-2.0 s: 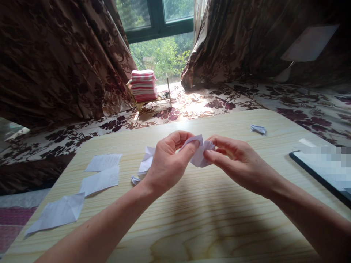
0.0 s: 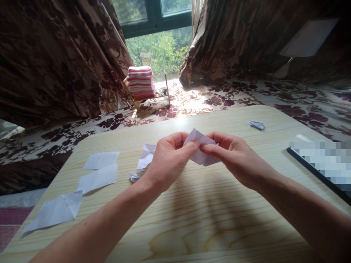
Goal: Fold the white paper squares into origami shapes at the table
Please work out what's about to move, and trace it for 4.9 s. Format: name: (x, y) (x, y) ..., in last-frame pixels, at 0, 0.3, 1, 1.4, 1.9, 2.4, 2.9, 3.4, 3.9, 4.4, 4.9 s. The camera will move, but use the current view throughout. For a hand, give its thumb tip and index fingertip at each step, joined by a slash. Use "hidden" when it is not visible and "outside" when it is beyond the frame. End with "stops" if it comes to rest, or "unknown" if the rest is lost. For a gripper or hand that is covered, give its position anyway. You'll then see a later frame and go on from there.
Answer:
partly folded white paper: (201, 148) (203, 149) (189, 151) (189, 153) (190, 153) (189, 152) (190, 153) (197, 129) (208, 122) (207, 129) (214, 146)
left hand: (203, 141)/(201, 145) (199, 148)/(198, 152) (200, 174)/(200, 162) (197, 174)/(198, 165) (197, 174)/(199, 164) (196, 173)/(199, 164) (195, 175)/(198, 164) (184, 134)/(187, 141) (199, 121)/(199, 132) (199, 135)/(200, 135) (208, 139)/(207, 132)
right hand: (198, 147)/(198, 149) (201, 145)/(202, 151) (196, 143)/(205, 150) (197, 152)/(200, 157) (199, 150)/(200, 155) (198, 152)/(201, 155) (194, 147)/(198, 151) (202, 128)/(203, 133) (213, 121)/(213, 127) (215, 125)/(215, 128) (208, 135)/(209, 136)

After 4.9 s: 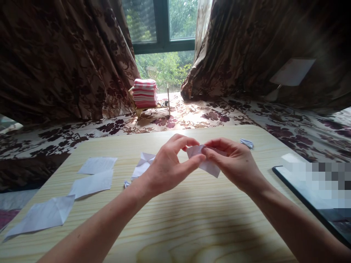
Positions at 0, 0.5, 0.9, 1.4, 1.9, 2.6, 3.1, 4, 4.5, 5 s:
partly folded white paper: (205, 161) (204, 159) (203, 157) (201, 164) (205, 160) (196, 155) (196, 155) (196, 158) stops
left hand: (200, 154)/(200, 148) (195, 152)/(196, 146) (194, 148)/(194, 141) (195, 145)/(195, 137) (195, 144)/(199, 144) (192, 143)/(195, 149) (196, 148)/(200, 150) (198, 148)/(198, 158) (196, 150)/(202, 158) (193, 148)/(201, 155)
right hand: (201, 150)/(202, 151) (203, 146)/(205, 148) (203, 145)/(205, 147) (198, 153)/(199, 147) (203, 143)/(201, 148) (197, 152)/(197, 155) (198, 152)/(199, 146) (199, 154)/(199, 153) (200, 157)/(198, 152) (209, 158)/(197, 152)

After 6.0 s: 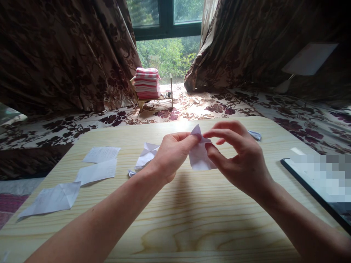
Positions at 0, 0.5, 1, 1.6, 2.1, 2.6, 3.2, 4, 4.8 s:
partly folded white paper: (201, 150) (200, 152) (201, 148) (199, 148) (200, 150) (207, 154) (210, 152) (210, 158) (216, 129)
left hand: (203, 135)/(208, 143) (201, 135)/(207, 142) (199, 137)/(200, 144) (197, 135)/(199, 141) (203, 137)/(206, 144) (212, 140)/(209, 141) (206, 138)/(200, 145) (205, 143)/(203, 145) (211, 141)/(202, 144)
right hand: (210, 144)/(202, 138) (209, 145)/(201, 139) (213, 142)/(207, 136) (214, 145)/(202, 142) (209, 144)/(205, 137) (206, 136)/(206, 148) (208, 134)/(211, 149) (203, 142)/(203, 146) (208, 144)/(210, 145)

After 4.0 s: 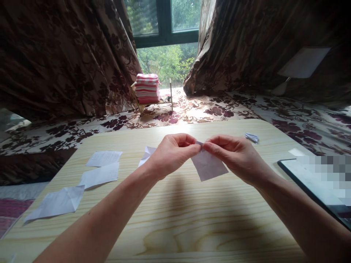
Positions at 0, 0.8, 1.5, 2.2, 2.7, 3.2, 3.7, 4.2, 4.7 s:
partly folded white paper: (208, 161) (213, 134) (204, 141) (192, 169) stops
left hand: (203, 147)/(201, 149) (208, 145)/(200, 148) (206, 141)/(205, 142) (186, 147)/(185, 145) (196, 184)/(199, 183) (195, 186)/(198, 181) stops
right hand: (201, 146)/(201, 150) (206, 148)/(208, 149) (201, 146)/(202, 156) (199, 172)/(210, 180) (200, 163)/(208, 171) (196, 163)/(205, 171) (195, 166)/(209, 174) (198, 172)/(203, 177) (197, 167)/(202, 173)

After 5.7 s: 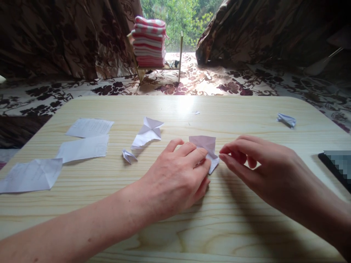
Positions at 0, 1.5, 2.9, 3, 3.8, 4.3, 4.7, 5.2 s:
left hand: (211, 175)/(209, 167) (201, 147)/(211, 152) (203, 146)/(206, 153) (203, 146)/(206, 152) (204, 142)/(204, 146) (202, 141)/(200, 148) (199, 143)/(200, 153) (203, 141)/(199, 151)
right hand: (223, 159)/(222, 163) (231, 183)/(214, 166) (226, 177)/(211, 164) (225, 176)/(211, 162) (218, 168)/(209, 157) (219, 168)/(212, 162) (220, 168)/(211, 161) (221, 168)/(212, 158)

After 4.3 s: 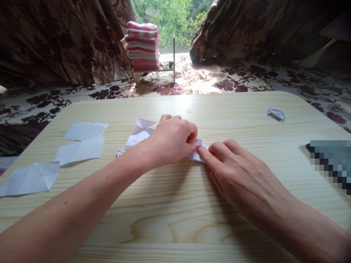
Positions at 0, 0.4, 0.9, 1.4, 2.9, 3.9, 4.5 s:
partly folded white paper: (197, 152) (196, 152) (197, 153) (200, 153) (196, 140) hidden hidden
left hand: (192, 139)/(191, 145) (189, 141)/(191, 150) (193, 139)/(190, 148) (192, 139)/(189, 149) (180, 134)/(186, 138) unknown
right hand: (209, 163)/(202, 158) (210, 164)/(202, 158) (211, 163)/(202, 155) (217, 161)/(203, 147) (212, 154)/(209, 143) unknown

